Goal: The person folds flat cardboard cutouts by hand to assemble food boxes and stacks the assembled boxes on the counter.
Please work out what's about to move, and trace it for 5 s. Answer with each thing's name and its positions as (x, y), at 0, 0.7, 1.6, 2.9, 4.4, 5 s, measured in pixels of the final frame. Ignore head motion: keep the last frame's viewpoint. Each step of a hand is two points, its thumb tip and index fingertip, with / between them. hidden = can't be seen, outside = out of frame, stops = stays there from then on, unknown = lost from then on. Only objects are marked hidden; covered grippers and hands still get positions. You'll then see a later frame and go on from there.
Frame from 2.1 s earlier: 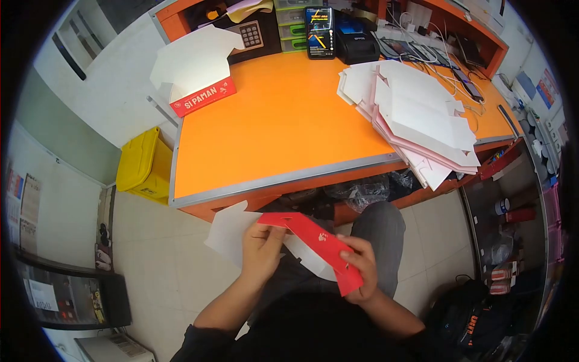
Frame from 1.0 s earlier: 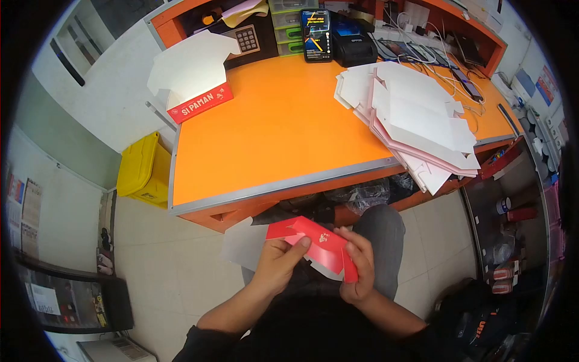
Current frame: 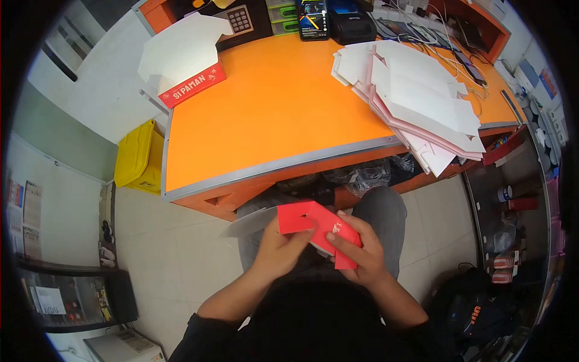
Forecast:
red and white cardboard food box: (310, 223) (310, 219) (316, 216) (348, 275) (307, 148) (161, 50)
left hand: (310, 226)/(313, 211) (315, 226)/(321, 215) (323, 231)/(329, 214) (343, 270)/(340, 233) (281, 284)/(218, 160) (144, 82)/(148, 73)
right hand: (331, 258)/(327, 236) (320, 266)/(319, 234) (321, 246)/(331, 213) (357, 254)/(348, 251) (429, 207)/(408, 116) (195, 38)/(204, 35)

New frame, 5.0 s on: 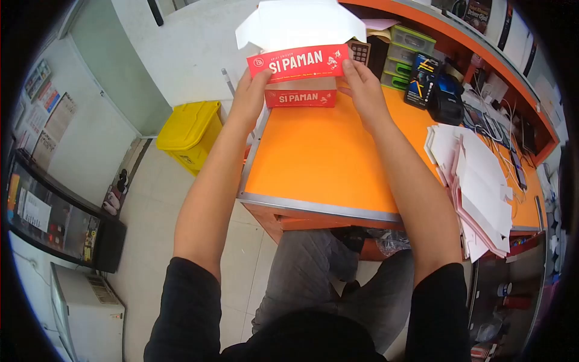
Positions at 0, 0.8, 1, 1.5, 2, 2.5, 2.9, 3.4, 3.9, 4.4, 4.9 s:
red and white cardboard food box: (299, 50) (305, 65) (306, 64) (306, 67) (308, 66) (308, 67) (308, 67) (308, 68) (310, 70) stops
red and white cardboard food box: (300, 96) (300, 96) (300, 96) (300, 96) (300, 96) (300, 96) (300, 96) (300, 96) (315, 99) stops
left hand: (268, 70)/(269, 63) (271, 80)/(274, 63) (275, 80)/(277, 69) (277, 87)/(271, 80) (275, 87)/(272, 81) (272, 86)/(269, 82) (272, 87)/(270, 83) (272, 87)/(269, 84) (274, 63)/(283, 59) (272, 75)/(282, 68) (274, 76)/(280, 70)
right hand: (343, 61)/(341, 59) (338, 79)/(340, 72) (338, 81)/(342, 74) (337, 89)/(346, 80) (338, 86)/(346, 80) (342, 91)/(347, 85) (342, 93)/(346, 87) (343, 89)/(348, 88) (340, 83)/(337, 68) stops

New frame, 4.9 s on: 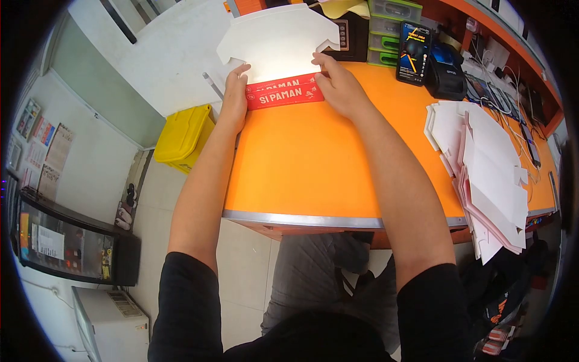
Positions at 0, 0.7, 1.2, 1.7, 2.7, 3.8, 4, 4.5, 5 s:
red and white cardboard food box: (281, 66) (281, 75) (280, 73) (281, 75) (283, 74) (245, 53) (249, 57) (264, 63) (266, 65)
red and white cardboard food box: (284, 96) (286, 110) (286, 108) (286, 109) (287, 109) (253, 93) (258, 93) (269, 96) (270, 96)
left hand: (243, 77)/(250, 67) (244, 80)/(247, 68) (245, 88)/(248, 70) (244, 94)/(247, 71) (250, 86)/(247, 67) (211, 83)/(225, 70) (218, 84)/(222, 72) (260, 94)/(224, 70) (256, 110)/(221, 75)
right hand: (317, 74)/(315, 57) (320, 75)/(317, 55) (319, 73)/(318, 57) (322, 80)/(315, 61) (304, 99)/(320, 58) (273, 96)/(288, 42) (279, 92)/(295, 48) (306, 99)/(317, 74) (322, 93)/(327, 60)

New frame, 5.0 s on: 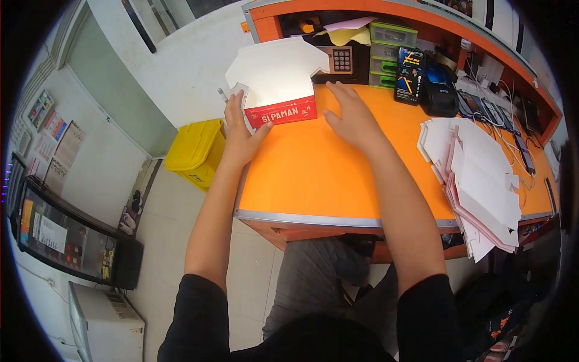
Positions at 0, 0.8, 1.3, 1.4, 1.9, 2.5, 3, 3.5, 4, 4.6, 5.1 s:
red and white cardboard food box: (486, 176) (486, 176) (491, 173) (490, 172) (489, 170) (526, 150) (368, 185) (351, 204) (331, 188) (308, 168) (308, 184)
left hand: (271, 124)/(242, 92) (329, 251)/(319, 200) (333, 263)/(326, 216) (333, 261)/(326, 216) (330, 258)/(328, 216) (331, 257)/(331, 216) (335, 287)/(352, 238) (342, 245)/(345, 234) (353, 254)/(347, 235) (355, 266)/(326, 232) (336, 296)/(311, 263)
right hand: (327, 112)/(332, 83) (464, 213)/(480, 181) (480, 184)/(482, 186) (479, 187)/(481, 186) (478, 193)/(479, 194) (534, 198)/(538, 189) (403, 297)/(396, 292) (373, 300)/(366, 293) (378, 280)/(388, 280) (353, 278)/(364, 267) (314, 345)/(332, 328)

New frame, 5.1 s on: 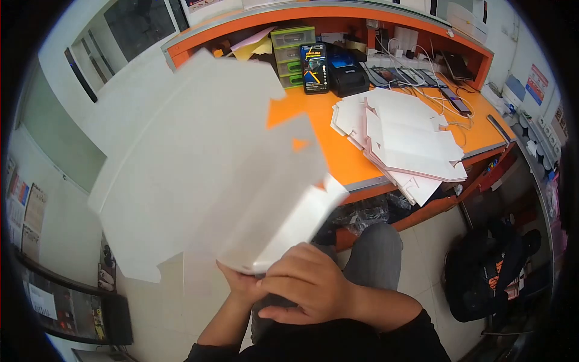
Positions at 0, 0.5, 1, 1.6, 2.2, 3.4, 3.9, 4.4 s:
red and white cardboard food box: (231, 181) (342, 256) (361, 257) (370, 242) (366, 242) (367, 246) (363, 250) (352, 252)
left hand: (276, 267)/(247, 244) (311, 299)/(312, 264) (338, 278)/(336, 245) (346, 263)/(342, 227) (342, 260)/(337, 223) (345, 262)/(340, 228) (349, 261)/(337, 228) (324, 255)/(316, 233)
right hand: (262, 310)/(265, 285) (315, 296)/(323, 290) (359, 264)/(364, 270) (357, 252)/(360, 253) (351, 249)/(360, 236) (348, 251)/(359, 236) (344, 257)/(348, 248) (338, 272)/(341, 254)

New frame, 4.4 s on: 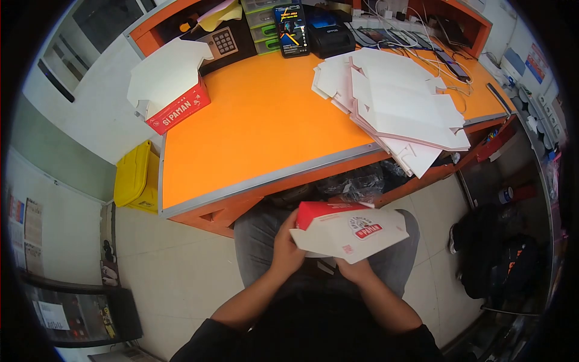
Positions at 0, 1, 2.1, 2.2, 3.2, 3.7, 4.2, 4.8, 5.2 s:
red and white cardboard food box: (344, 228) (338, 218) (311, 230) (318, 228) (316, 232) (322, 225) (337, 265) (334, 268) (333, 268)
left hand: (312, 234)/(302, 209) (321, 251)/(328, 250) (289, 216)/(298, 212) (292, 219)/(299, 214) (325, 236)/(331, 227) (331, 238)/(337, 233) (333, 268)/(338, 268) (330, 265)/(332, 258) (329, 259)/(328, 246)
right hand: (330, 251)/(332, 230) (379, 221)/(378, 209) (327, 270)/(317, 259) (333, 267)/(330, 253) (319, 261)/(327, 229) (331, 256)/(343, 216) (357, 252)/(352, 242) (343, 258)/(343, 245) (337, 265)/(336, 249)

